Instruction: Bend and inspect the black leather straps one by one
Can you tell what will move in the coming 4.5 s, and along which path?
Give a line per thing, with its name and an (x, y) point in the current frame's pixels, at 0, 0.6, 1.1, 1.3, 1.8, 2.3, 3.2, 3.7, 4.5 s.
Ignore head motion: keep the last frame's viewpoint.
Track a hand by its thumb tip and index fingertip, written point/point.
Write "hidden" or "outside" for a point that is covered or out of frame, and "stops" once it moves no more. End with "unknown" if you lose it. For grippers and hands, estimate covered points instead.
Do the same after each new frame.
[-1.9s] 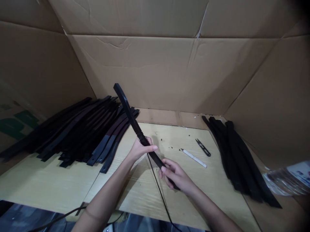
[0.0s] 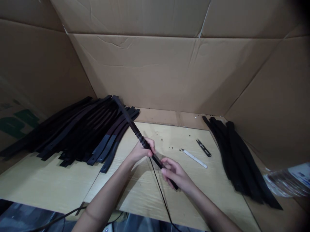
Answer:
left hand: (153, 155)/(153, 154) (161, 152)/(157, 150) (159, 147)/(156, 147) (160, 149)/(157, 148) (154, 150)/(149, 152) (159, 150)/(157, 148) (159, 150)/(156, 149) (161, 151)/(158, 147) (162, 151)/(158, 150)
right hand: (161, 168)/(160, 166) (166, 160)/(162, 174) (164, 163)/(164, 167) (166, 159)/(163, 171) (161, 167)/(161, 167) (167, 159)/(163, 175) (167, 159)/(165, 173) (165, 162)/(161, 172) (166, 161)/(162, 169)

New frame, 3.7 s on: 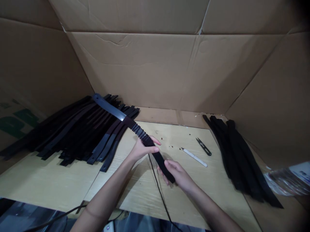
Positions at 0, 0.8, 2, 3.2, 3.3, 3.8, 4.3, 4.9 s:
thin dark cord: (159, 188) (160, 188) (155, 189) (153, 184) (152, 184) (156, 184) stops
left hand: (160, 150)/(158, 145) (162, 149)/(157, 149) (132, 133)/(143, 137) (146, 128)/(141, 138) (145, 129)/(139, 140) (145, 129)/(150, 133) (144, 131)/(143, 140) (146, 131)/(145, 138)
right hand: (165, 160)/(160, 170) (165, 160)/(162, 167) (165, 160)/(161, 172) (165, 160)/(171, 165) (165, 159)/(171, 164) (162, 163)/(168, 170) (163, 167)/(167, 180) (168, 163)/(169, 180)

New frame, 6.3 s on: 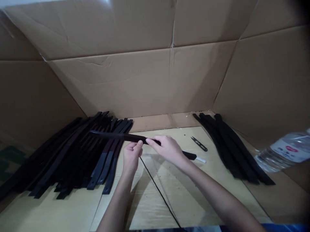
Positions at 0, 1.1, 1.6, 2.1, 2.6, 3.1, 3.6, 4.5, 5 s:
curved black strap: (143, 140) (134, 143) (133, 140) (138, 142) (138, 146) (138, 139) (138, 141) (140, 148) (141, 145)
left hand: (141, 141)/(137, 152) (133, 146)/(140, 142) (134, 142)/(135, 147) (135, 143)/(141, 145) (133, 146)/(141, 144) (140, 144)/(140, 144) (137, 141)/(133, 152) (134, 147)/(142, 146) (138, 145)/(143, 142)
right hand: (147, 139)/(152, 147) (141, 143)/(146, 159) (138, 147)/(139, 148) (141, 142)/(143, 153) (141, 144)/(140, 155) (141, 142)/(144, 152) (141, 143)/(146, 151) (145, 169)/(149, 162) (145, 163)/(148, 156)

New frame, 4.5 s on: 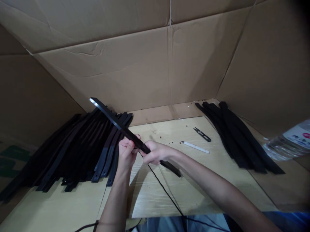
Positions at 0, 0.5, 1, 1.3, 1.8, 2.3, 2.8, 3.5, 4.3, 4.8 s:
curved black strap: (138, 142) (140, 139) (149, 130) (149, 132) (148, 129) (147, 130) (151, 127) (147, 130) (140, 135) (145, 147)
thin dark cord: (159, 182) (159, 181) (159, 182) (162, 181) (162, 180) (160, 181) (161, 178) (158, 184) (159, 183) (162, 193)
left hand: (131, 142)/(140, 140) (136, 139)/(141, 136) (142, 142)/(143, 146) (145, 143)/(145, 150) (139, 139)/(141, 144) (137, 139)/(139, 145) (144, 138)/(140, 145) (147, 136)/(141, 145) (147, 139)/(147, 140) (141, 146)/(142, 153)
right hand: (144, 163)/(148, 156) (144, 157)/(147, 150) (155, 139)/(155, 139) (157, 138)/(155, 138) (150, 135)/(155, 137) (147, 135)/(157, 137) (149, 132)/(156, 136) (148, 132)/(152, 137) (144, 137)/(150, 146) (145, 143)/(144, 152)

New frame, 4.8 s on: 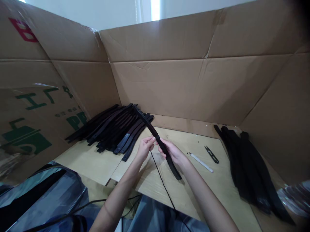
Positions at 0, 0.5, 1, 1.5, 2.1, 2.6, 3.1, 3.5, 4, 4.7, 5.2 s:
curved black strap: (159, 140) (155, 144) (158, 151) (151, 145) (146, 146) (148, 154) (159, 152) (164, 145) (160, 130) (156, 131) (156, 132)
thin dark cord: (161, 178) (160, 205) (166, 217) (163, 212) (159, 210) (168, 216) (180, 220) (177, 217) (164, 179) (155, 161) (154, 160)
left hand: (156, 138)/(155, 145) (153, 146)/(148, 153) (154, 151)/(152, 156) (150, 149)/(146, 154) (147, 151)/(146, 151) (151, 154)/(146, 157) (161, 151)/(155, 154) (163, 151)/(159, 152) (160, 134)/(156, 136) (155, 131)/(153, 135) (155, 133)/(155, 134)
right hand: (161, 137)/(157, 144) (167, 156)/(166, 155) (172, 175)/(175, 166) (166, 175)/(167, 165) (161, 180)/(162, 170) (167, 186)/(168, 181) (182, 180)/(181, 168) (186, 175)/(186, 164) (175, 151)/(172, 147) (175, 153)/(172, 144) (171, 156)/(168, 146)

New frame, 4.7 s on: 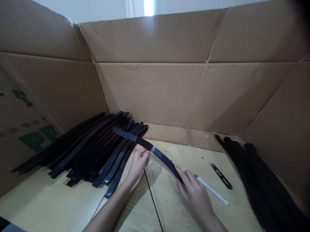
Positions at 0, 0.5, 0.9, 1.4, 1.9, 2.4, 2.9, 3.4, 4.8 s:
curved black strap: (153, 149) (153, 151) (153, 154) (155, 152) (154, 154) (154, 156) (155, 153) (154, 156) (152, 155)
thin dark cord: (153, 199) (152, 198) (152, 199) (152, 203) (153, 202) (154, 201) (154, 202) (158, 201) (158, 205)
left hand: (152, 151)/(149, 155) (152, 153)/(152, 154) (151, 151)/(149, 158) (153, 154)/(152, 160) (151, 155)/(150, 160) (151, 154)/(150, 158) (152, 157)/(152, 160) (156, 157)/(157, 153) (153, 160)/(152, 167)
right hand: (180, 181)/(174, 167) (175, 187)/(170, 172) (178, 178)/(175, 190) (180, 181)/(176, 169) (178, 183)/(174, 172) (175, 183)/(169, 193) (177, 179)/(179, 194) (176, 182)/(179, 197) (179, 178)/(178, 184)

